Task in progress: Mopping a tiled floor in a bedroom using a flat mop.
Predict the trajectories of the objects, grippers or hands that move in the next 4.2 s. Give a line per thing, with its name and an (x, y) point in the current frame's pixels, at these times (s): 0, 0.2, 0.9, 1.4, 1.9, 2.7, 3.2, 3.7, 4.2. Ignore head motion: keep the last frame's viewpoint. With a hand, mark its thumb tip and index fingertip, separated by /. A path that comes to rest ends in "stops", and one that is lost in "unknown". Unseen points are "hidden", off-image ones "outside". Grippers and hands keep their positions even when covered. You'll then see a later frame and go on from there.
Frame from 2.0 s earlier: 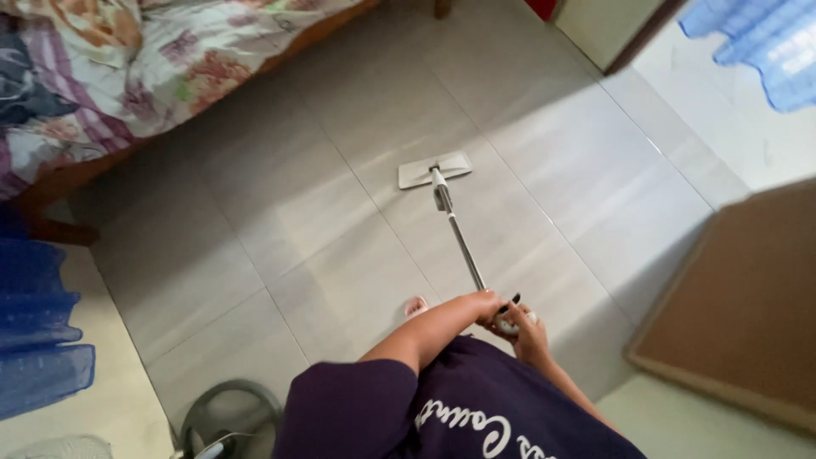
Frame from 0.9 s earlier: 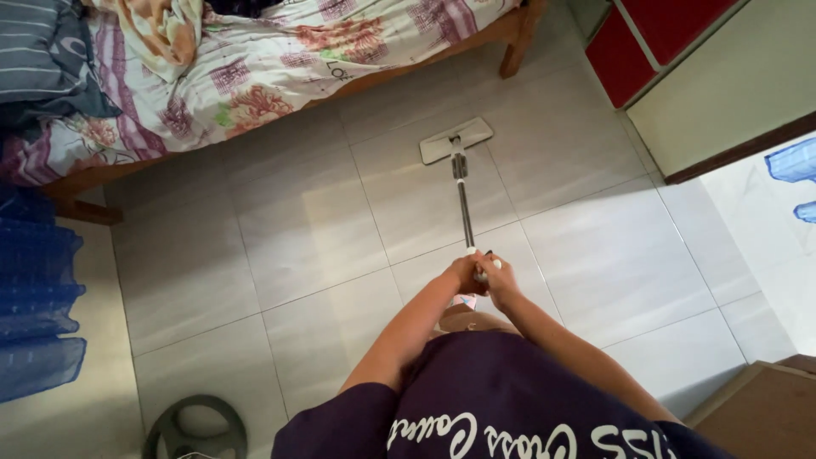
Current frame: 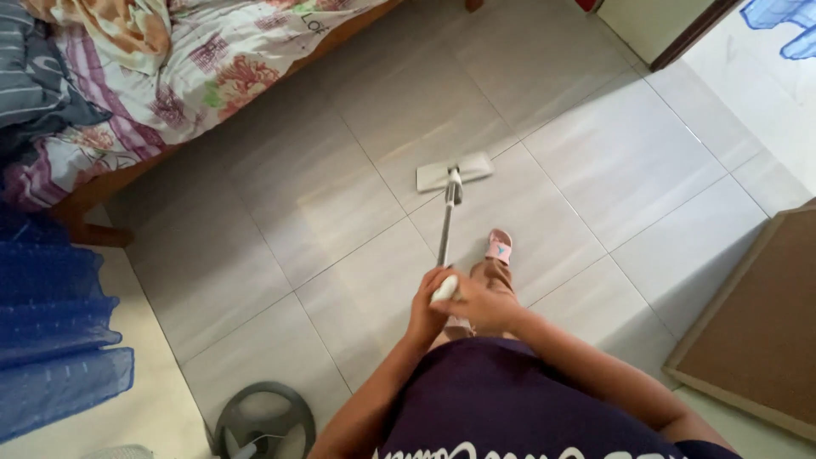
white flat mop with metal handle: (449, 214) (438, 244) (421, 278) (420, 277) (420, 249) (445, 169) (513, 120) (458, 155) (421, 192)
left hand: (457, 298)/(447, 272) (424, 330)/(413, 310) (384, 415)/(376, 396) outside (400, 378)/(399, 349) (408, 229)/(395, 220) (571, 141)/(559, 136) (492, 208)/(502, 183) (425, 300)/(439, 279)
right hand: (427, 302)/(429, 281) (406, 348)/(398, 327) (369, 438)/(358, 426) (360, 442)/(338, 448) (372, 392)/(341, 389) (385, 251)/(367, 227) (576, 74)/(593, 63) (505, 159)/(507, 172) (427, 280)/(440, 280)

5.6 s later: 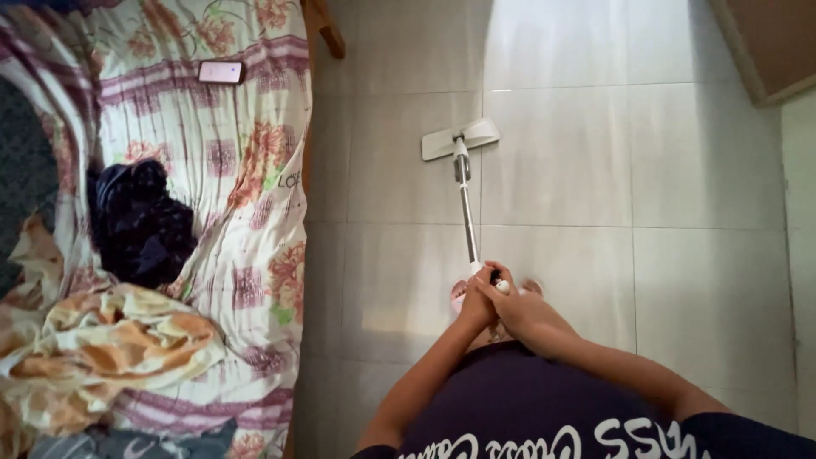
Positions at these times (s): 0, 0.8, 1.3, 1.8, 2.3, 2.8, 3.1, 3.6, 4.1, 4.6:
white flat mop with metal handle: (464, 194) (458, 135) (469, 33) outside outside outside outside (459, 74) (444, 133) (450, 119)
left hand: (510, 291)/(501, 276) (501, 216)/(495, 209) (517, 121)/(508, 112) (489, 41)/(484, 39) outside (472, 9)/(465, 8) (497, 68)/(491, 64) (502, 173)/(496, 156) (480, 244)/(477, 231) (486, 228)/(481, 217)
right hand: (499, 319)/(475, 287) (453, 208)/(462, 190) (472, 82)/(481, 71) outside outside outside (462, 38)/(479, 35) (469, 130)/(489, 114) (441, 200)/(461, 186) (469, 193)/(477, 188)

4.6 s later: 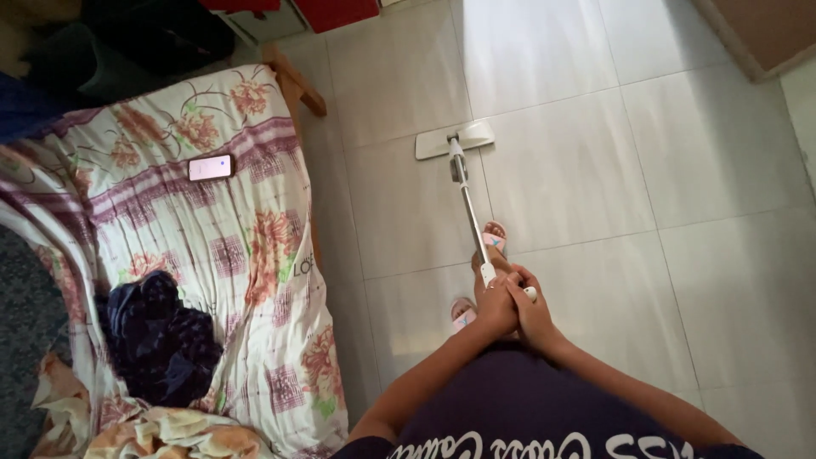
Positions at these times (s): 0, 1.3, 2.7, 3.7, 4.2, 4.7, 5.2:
white flat mop with metal handle: (465, 194) outside (462, 57) (474, 201) (469, 228) (465, 170) (462, 86)
left hand: (527, 298)/(519, 286) (482, 40)/(474, 38) (531, 154)/(523, 152) (533, 301)/(530, 292) (531, 328)/(529, 327) (536, 277)/(533, 272) (523, 180)/(522, 171)
right hand: (509, 280)/(513, 266) (454, 19)/(461, 26) (505, 126)/(506, 124) (495, 295)/(501, 281) (505, 317)/(509, 314) (501, 255)/(509, 254) (491, 146)/(499, 150)

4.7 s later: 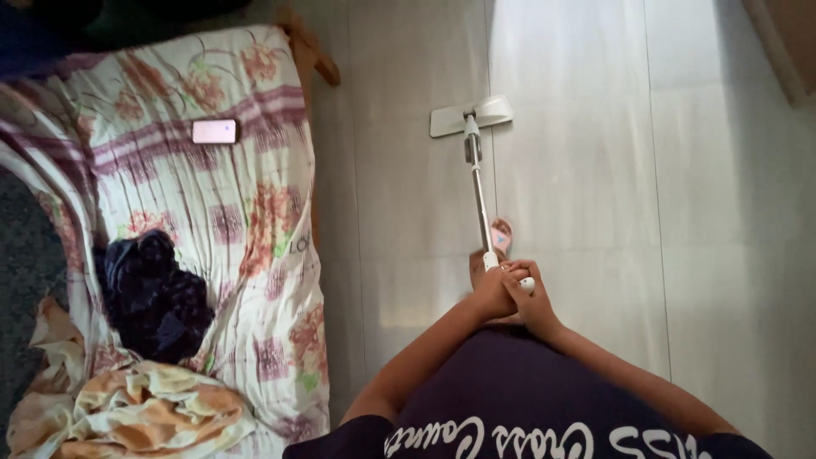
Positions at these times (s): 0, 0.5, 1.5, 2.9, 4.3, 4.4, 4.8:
white flat mop with metal handle: (477, 175) (486, 83) outside (497, 105) outside outside outside
left hand: (534, 295)/(532, 289) (536, 192)/(536, 182) (491, 30)/(491, 25) (485, 245)/(494, 242) (526, 115)/(532, 112) (536, 89)/(542, 86) (555, 31)/(560, 28)
right hand: (502, 271)/(510, 270) (508, 156)/(516, 160) outside (504, 197)/(508, 198) (532, 75)/(535, 80) (541, 52)/(543, 58) outside/(566, 4)

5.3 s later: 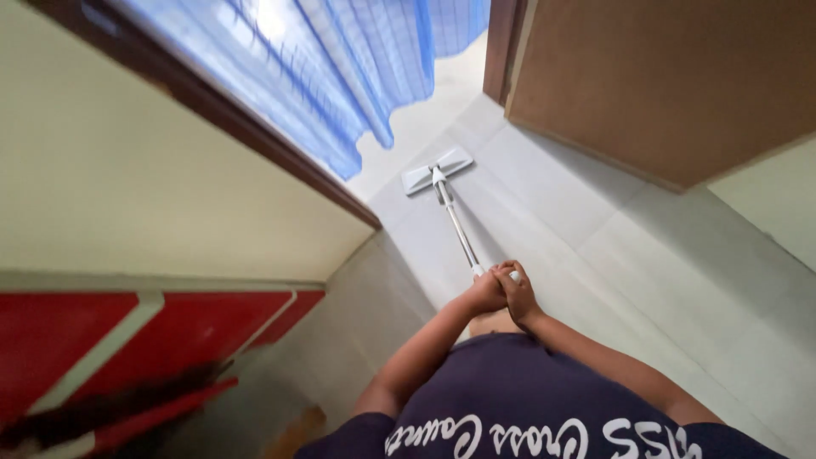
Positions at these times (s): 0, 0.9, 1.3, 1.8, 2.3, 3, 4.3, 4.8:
white flat mop with metal handle: (450, 209) (445, 260) (444, 335) (482, 431) outside (496, 446) (513, 219) (545, 159)
left hand: (512, 290)/(512, 285) (493, 359)/(493, 355) (503, 441)/(503, 436) outside outside outside (524, 332)/(519, 329) (571, 261)/(565, 259)
right hand: (492, 267)/(496, 268) (485, 332)/(487, 332) (499, 420)/(498, 420) outside outside outside (530, 312)/(532, 319) (582, 244)/(584, 251)

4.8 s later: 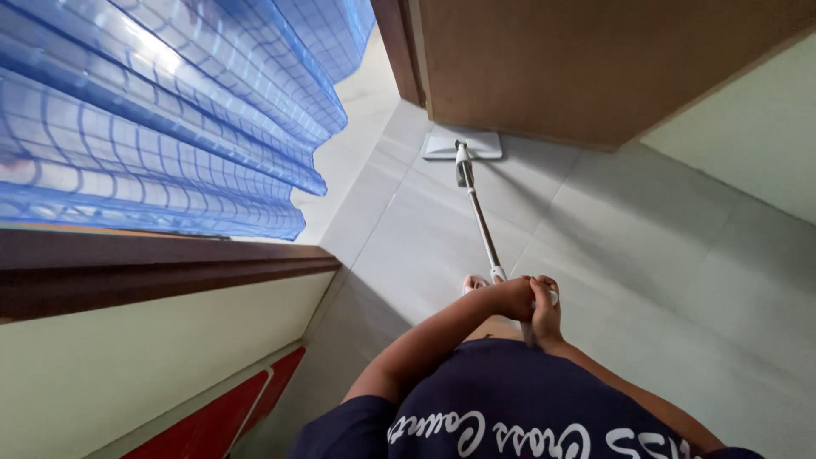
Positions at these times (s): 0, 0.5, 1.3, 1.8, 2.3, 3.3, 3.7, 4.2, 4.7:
white flat mop with metal handle: (473, 195) (472, 225) (478, 392) outside outside (555, 425) (544, 345) (562, 276) (590, 219)
left hand: (527, 297)/(520, 297) (513, 318)/(505, 318) outside outside outside outside outside (584, 417)/(592, 398) (624, 365)/(633, 349)
right hand: (533, 273)/(537, 277) (514, 286)/(519, 289) outside outside outside outside outside (589, 386)/(588, 384) (639, 328)/(631, 328)

